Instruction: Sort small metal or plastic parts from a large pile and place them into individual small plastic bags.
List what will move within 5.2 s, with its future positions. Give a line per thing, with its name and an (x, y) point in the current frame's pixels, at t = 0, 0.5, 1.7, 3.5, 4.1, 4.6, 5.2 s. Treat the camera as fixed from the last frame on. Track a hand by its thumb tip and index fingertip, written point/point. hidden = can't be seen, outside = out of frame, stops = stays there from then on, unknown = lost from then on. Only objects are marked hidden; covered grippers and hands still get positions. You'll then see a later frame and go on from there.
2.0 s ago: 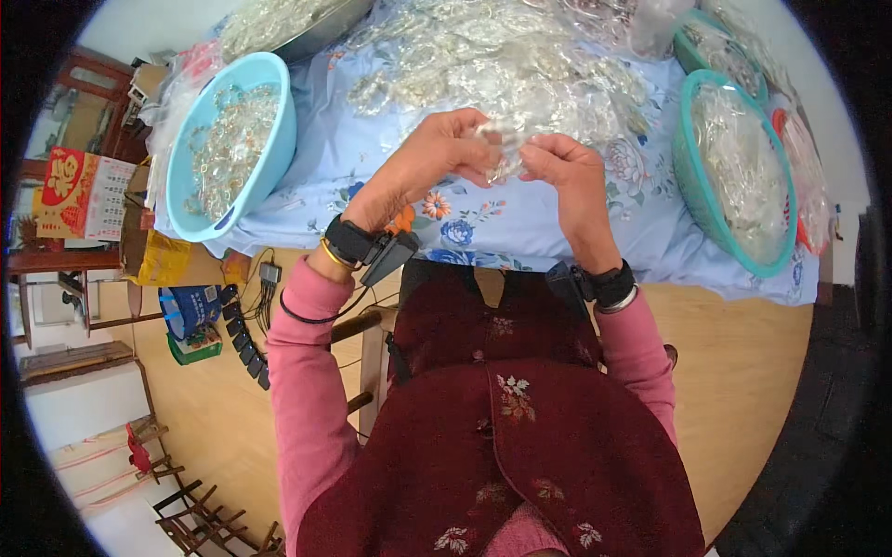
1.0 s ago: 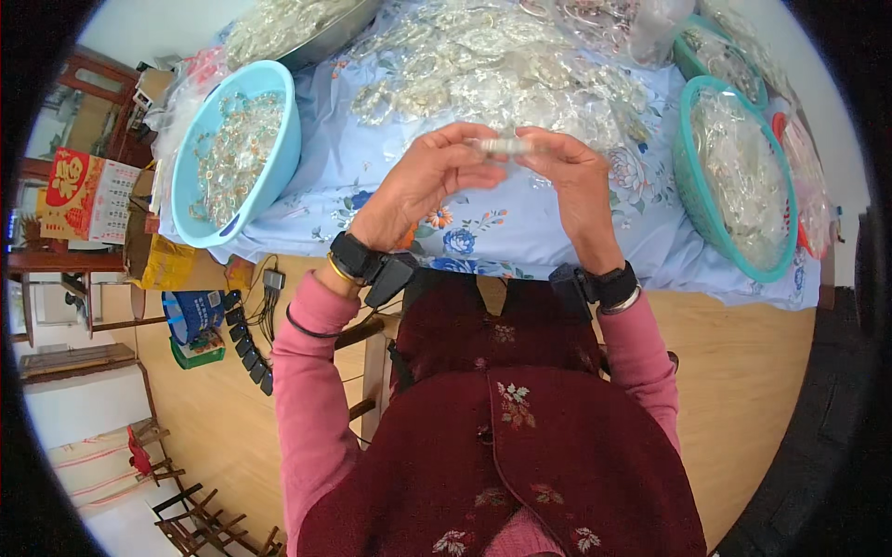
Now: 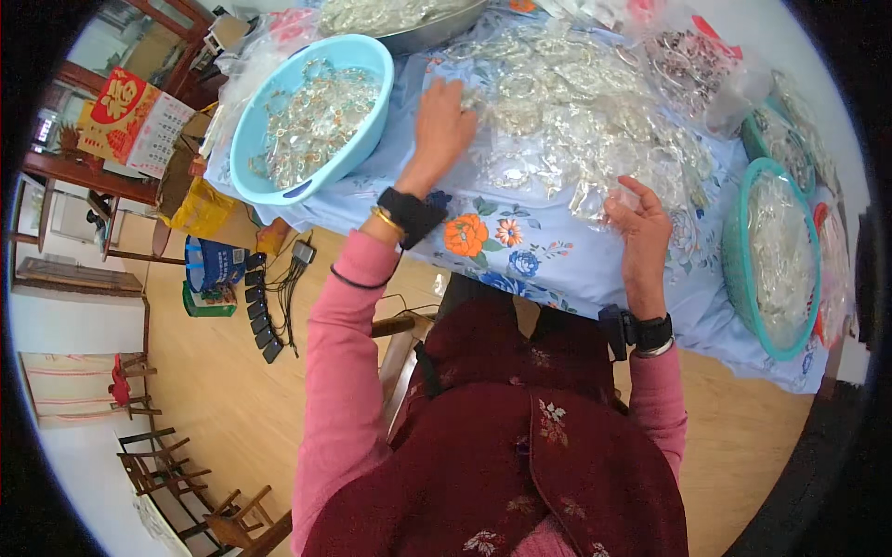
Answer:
bagged silver bead bracelet: (467, 103) (474, 107) (599, 172) hidden hidden hidden hidden
bagged silver bangle: hidden hidden hidden hidden hidden (581, 103) (523, 79)
left hand: (462, 107)/(468, 93) (458, 107)/(459, 98) (559, 140)/(569, 147) (513, 95)/(510, 75) (582, 154)/(596, 107) (574, 124)/(574, 97) (528, 65)/(541, 58)
right hand: (612, 203)/(619, 177) (617, 200)/(626, 178) (617, 165)/(604, 158) (628, 247)/(651, 205) (629, 240)/(653, 202) (632, 239)/(652, 200) unknown

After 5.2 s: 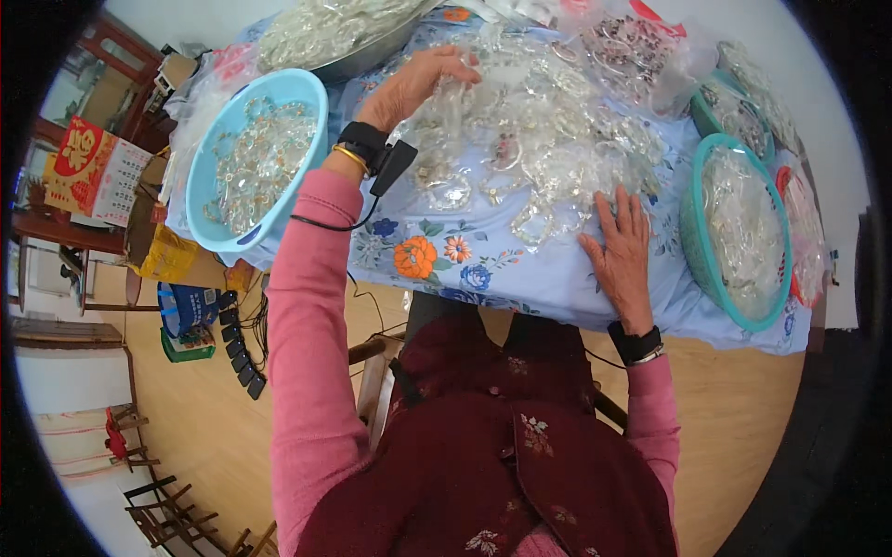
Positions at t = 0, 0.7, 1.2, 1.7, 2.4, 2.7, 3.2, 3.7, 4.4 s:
bagged silver bangle: (454, 92) (437, 90) (410, 79) (410, 64) hidden hidden hidden hidden hidden
bagged silver bracelet: hidden hidden hidden hidden (453, 110) (452, 99) (437, 93) (436, 90) hidden
pile of bagged silver bracelets: (523, 125) (523, 125) (523, 125) (523, 125) (523, 125) (523, 125) (523, 125) (523, 125) (497, 114)
left hand: (457, 78)/(471, 67) (432, 61)/(443, 57) (398, 40)/(412, 31) (405, 32)/(412, 21) (455, 118)/(456, 81) (446, 109)/(442, 90) (425, 71)/(431, 65) (433, 81)/(433, 78) (473, 83)/(466, 64)

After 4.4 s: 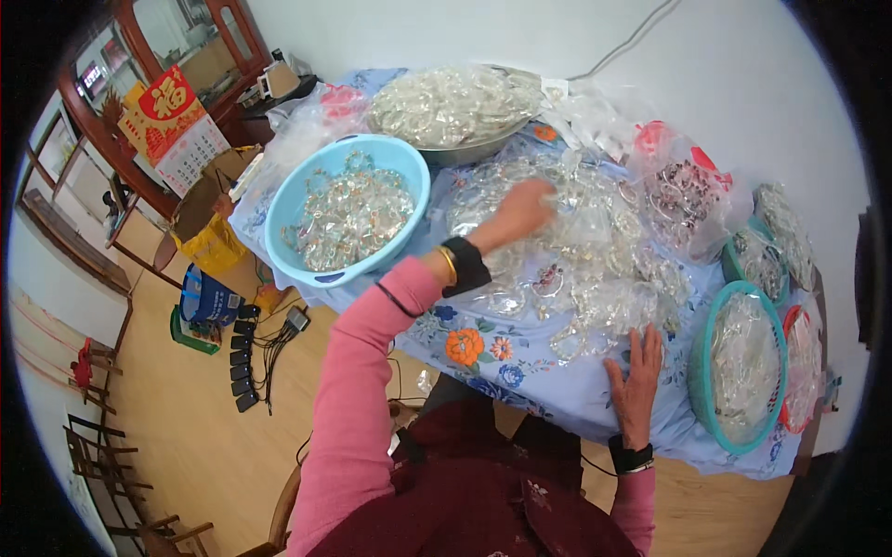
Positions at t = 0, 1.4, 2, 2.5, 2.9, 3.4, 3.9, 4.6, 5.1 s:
bagged bangle with red beads: (548, 281) (577, 309) (580, 332) (610, 267) (630, 178) (616, 195) stops
pile of bagged silver bracelets: (564, 244) (569, 244) (569, 244) (569, 244) (569, 244) (564, 260) (566, 269) (560, 262) (590, 262)
left hand: (549, 208)/(547, 189) (562, 290)/(569, 283) (568, 323)/(568, 329) (607, 261)/(605, 267) (640, 207)/(639, 196) (602, 251)/(591, 230) (606, 245)/(620, 234) (577, 209)/(574, 207) (653, 300)/(671, 283)
right hand: (612, 365)/(637, 331) (597, 320)/(588, 322) (609, 344)/(600, 348) (632, 371)/(651, 347) (617, 376)/(639, 351) unknown

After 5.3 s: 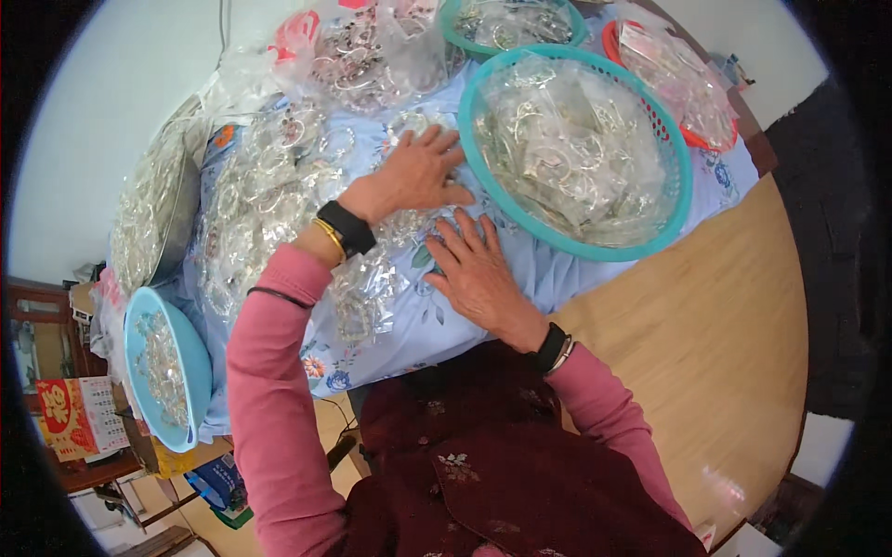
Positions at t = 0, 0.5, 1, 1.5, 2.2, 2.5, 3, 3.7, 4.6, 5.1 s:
pile of bagged silver bracelets: (307, 209) (301, 228) (304, 233) (308, 214) (308, 214) (308, 214) (286, 214) (290, 218) (290, 218) (321, 212)
left hand: (457, 185)/(461, 150) (374, 192)/(376, 164) (310, 196)/(321, 182) (356, 151)/(353, 142) (207, 190)/(214, 200) (306, 275)/(285, 248) (379, 223)/(369, 177) (308, 276)/(293, 241) (288, 228)/(287, 221) (293, 112)/(289, 118)
right hand: (432, 277)/(434, 240) (436, 275)/(436, 239) (436, 270)/(434, 234) (442, 271)/(439, 236) (448, 264)/(442, 231) (451, 262)/(446, 228) (442, 268)/(435, 233) (432, 274)/(433, 237) (450, 266)/(442, 230) (451, 276)/(444, 237)

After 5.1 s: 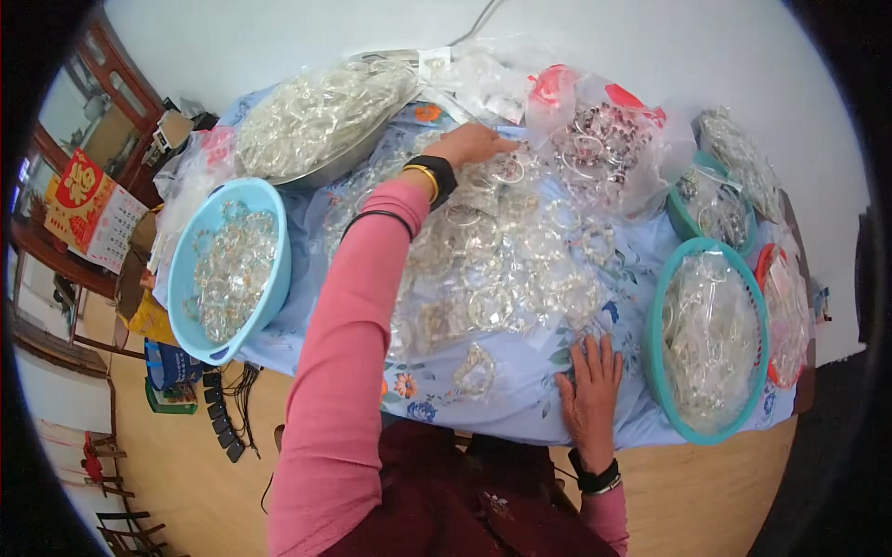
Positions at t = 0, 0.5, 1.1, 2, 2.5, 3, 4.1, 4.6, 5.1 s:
left hand: (507, 146)/(494, 145) (507, 177)/(494, 169) (464, 197)/(443, 191) (573, 250)/(590, 219) (451, 271)/(469, 237) (478, 283)/(499, 270) (628, 417)/(664, 414) (645, 406)/(672, 404) (750, 425)/(775, 431)
right hand: (560, 378)/(578, 347) (561, 376)/(578, 347) (559, 373)/(576, 345) (552, 378)/(571, 347) (554, 371)/(574, 344) (551, 369)/(574, 343) (535, 376)/(550, 348) (546, 375)/(565, 349) (532, 378)/(555, 347)

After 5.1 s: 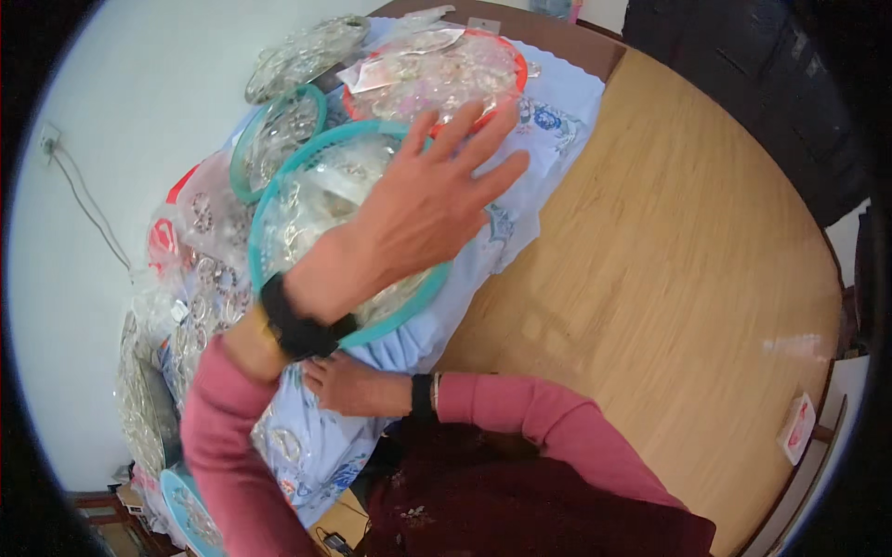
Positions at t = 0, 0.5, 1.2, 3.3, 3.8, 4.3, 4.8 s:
thin black cable: hidden hidden hidden (364, 535) (308, 545) (282, 544) (356, 510)
left hand: (466, 209)/(503, 162) (484, 169)/(492, 147) (301, 455)/(282, 437) (359, 542)/(364, 531) (312, 551)/(315, 543) (288, 548)/(287, 539) (334, 485)/(343, 486)
right hand: (321, 407)/(303, 378) (339, 403)/(331, 388) (354, 381)/(342, 375) unknown

